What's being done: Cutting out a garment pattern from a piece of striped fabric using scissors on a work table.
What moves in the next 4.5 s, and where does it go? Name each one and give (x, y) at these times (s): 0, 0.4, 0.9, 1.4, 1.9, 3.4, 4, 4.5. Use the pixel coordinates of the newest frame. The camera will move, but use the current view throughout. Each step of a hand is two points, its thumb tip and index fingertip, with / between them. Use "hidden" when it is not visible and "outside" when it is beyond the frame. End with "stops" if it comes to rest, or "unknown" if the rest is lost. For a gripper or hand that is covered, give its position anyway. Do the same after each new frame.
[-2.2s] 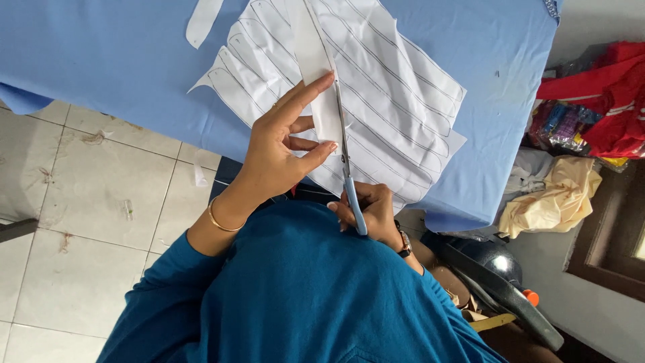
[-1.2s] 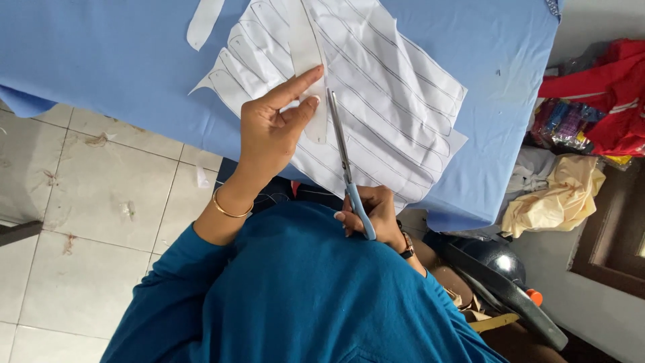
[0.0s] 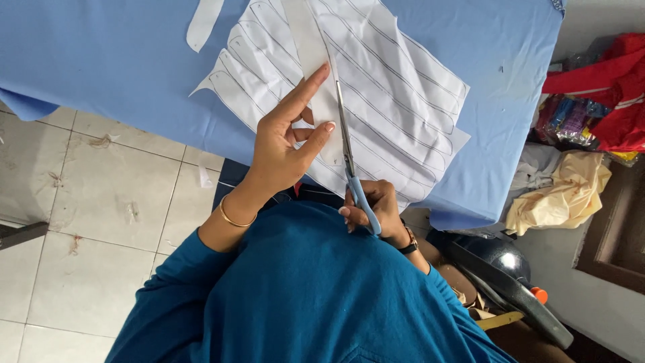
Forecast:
long curved white fabric strip: (317, 76) (323, 75) (325, 78) (327, 85) (330, 91) (315, 90) (320, 92) (328, 93)
left hand: (331, 127)/(322, 74) (337, 131)/(327, 76) (337, 131)/(330, 78) (334, 134)/(327, 78) (339, 146)/(333, 82) (325, 107)/(316, 53) (331, 117)/(322, 56) (335, 117)/(327, 55)

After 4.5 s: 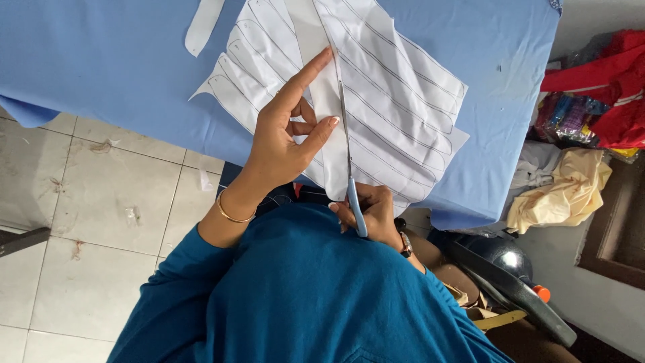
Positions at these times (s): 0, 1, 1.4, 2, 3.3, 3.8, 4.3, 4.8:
long curved white fabric strip: (326, 96) (339, 99) (335, 96) (336, 111) (328, 99) (328, 95) (336, 104) (338, 106)
left hand: (334, 119)/(325, 58) (346, 136)/(340, 67) (344, 137)/(334, 63) (345, 148)/(333, 73) (335, 111)/(329, 57) (336, 115)/(331, 61) (343, 130)/(339, 71) (344, 134)/(341, 76)

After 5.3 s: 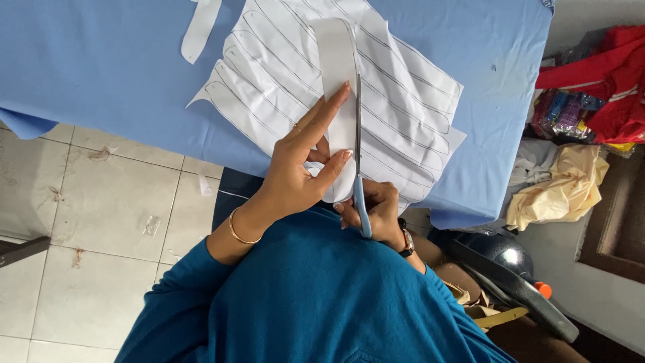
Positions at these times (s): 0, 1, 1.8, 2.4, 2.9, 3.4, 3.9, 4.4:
blue-handled scissors: (359, 158) (351, 169) (350, 169) (348, 169) (353, 167) stops
long curved white fabric strip: (342, 113) (328, 121) (320, 103) (320, 103) (329, 112) (330, 113) (338, 122) (340, 123)
left hand: (348, 152)/(343, 95) (315, 121)/(304, 67) (328, 112)/(317, 55) (330, 117)/(322, 62) (339, 135)/(332, 78) (342, 141)/(330, 80) (345, 149)/(340, 88) (348, 154)/(341, 89)
right hand: (334, 205)/(348, 208) (335, 214)/(354, 220) (334, 216)/(351, 220) stops

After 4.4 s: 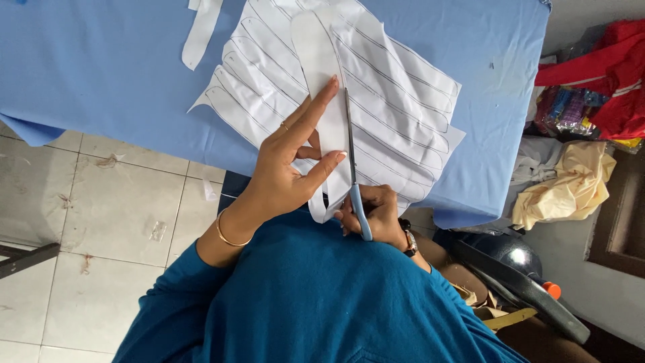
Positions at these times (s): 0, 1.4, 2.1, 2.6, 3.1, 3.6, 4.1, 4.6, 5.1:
long curved white fabric strip: (333, 123) (321, 130) (328, 137) (331, 137) (331, 139) (329, 143) (332, 150) (331, 153) (334, 156)
left hand: (342, 154)/(332, 90) (323, 114)/(307, 65) (330, 123)/(315, 79) (332, 123)/(317, 80) (332, 123)/(316, 81) (330, 129)/(315, 87) (334, 140)/(321, 100) (333, 142)/(322, 103) (338, 153)/(330, 114)

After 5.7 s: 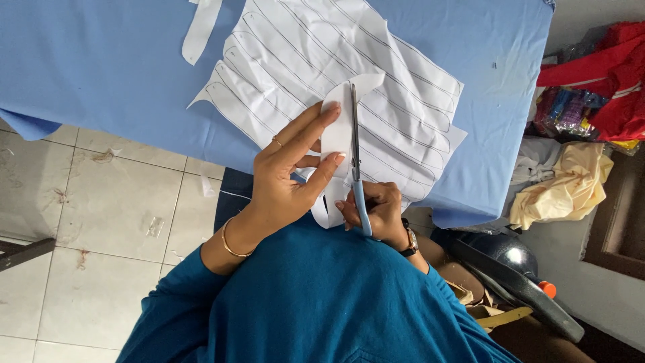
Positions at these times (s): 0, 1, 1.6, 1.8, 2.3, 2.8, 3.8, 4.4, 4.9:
blue-handled scissors: (356, 161) (359, 165) (361, 165) (361, 166) (357, 143) (322, 191) (364, 180) (439, 104) (459, 118)
long curved white fabric strip: (338, 155) (341, 157) (335, 160) (335, 160) (311, 169) (192, 195) outside hidden hidden
thin white fabric trimming: hidden hidden hidden hidden (307, 130) (307, 130) (307, 130) (302, 176) (208, 230)
left hand: (339, 154)/(331, 113) (345, 163)/(340, 115) (339, 166)/(337, 119) (338, 167)/(334, 120) (312, 169)/(311, 122) (204, 188)/(223, 156) (291, 22)/outside (272, 177)/(282, 179) (348, 215)/(352, 180)
right hand: (336, 203)/(350, 212) (337, 214)/(352, 213) (342, 206)/(359, 214) (342, 208)/(360, 215) (349, 189)/(361, 199) (333, 214)/(346, 215) (357, 216)/(370, 217) (406, 144)/(415, 155) (424, 153)/(430, 164)

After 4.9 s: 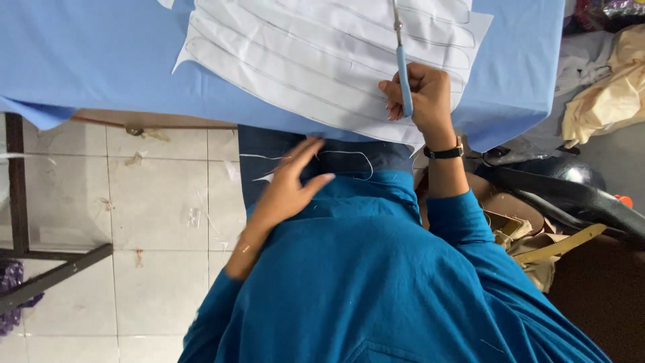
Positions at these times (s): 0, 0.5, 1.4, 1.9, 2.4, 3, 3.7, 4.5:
blue-handled scissors: (398, 30) (431, 114) (360, 160) (372, 152) (378, 161) (387, 153) (389, 154) (384, 159)
white fabric sheet with drawn pattern lines: (333, 48) (300, 58) (282, 87) (263, 87) (301, 52) (307, 38) (311, 47) (300, 53)
left hand: (331, 176)/(323, 140) (365, 143)/(356, 136) (290, 108)/(275, 71) (300, 101)/(310, 84) (351, 86)/(333, 51) (373, 88)/(333, 40) (384, 98)/(346, 56) (372, 99)/(332, 50)
right hand: (379, 83)/(391, 92) (402, 158)/(407, 169) (368, 218)/(360, 204) (374, 213)/(369, 198) (366, 225)/(366, 207) (361, 212)/(366, 200) (357, 212)/(362, 200) (358, 204)/(367, 207)

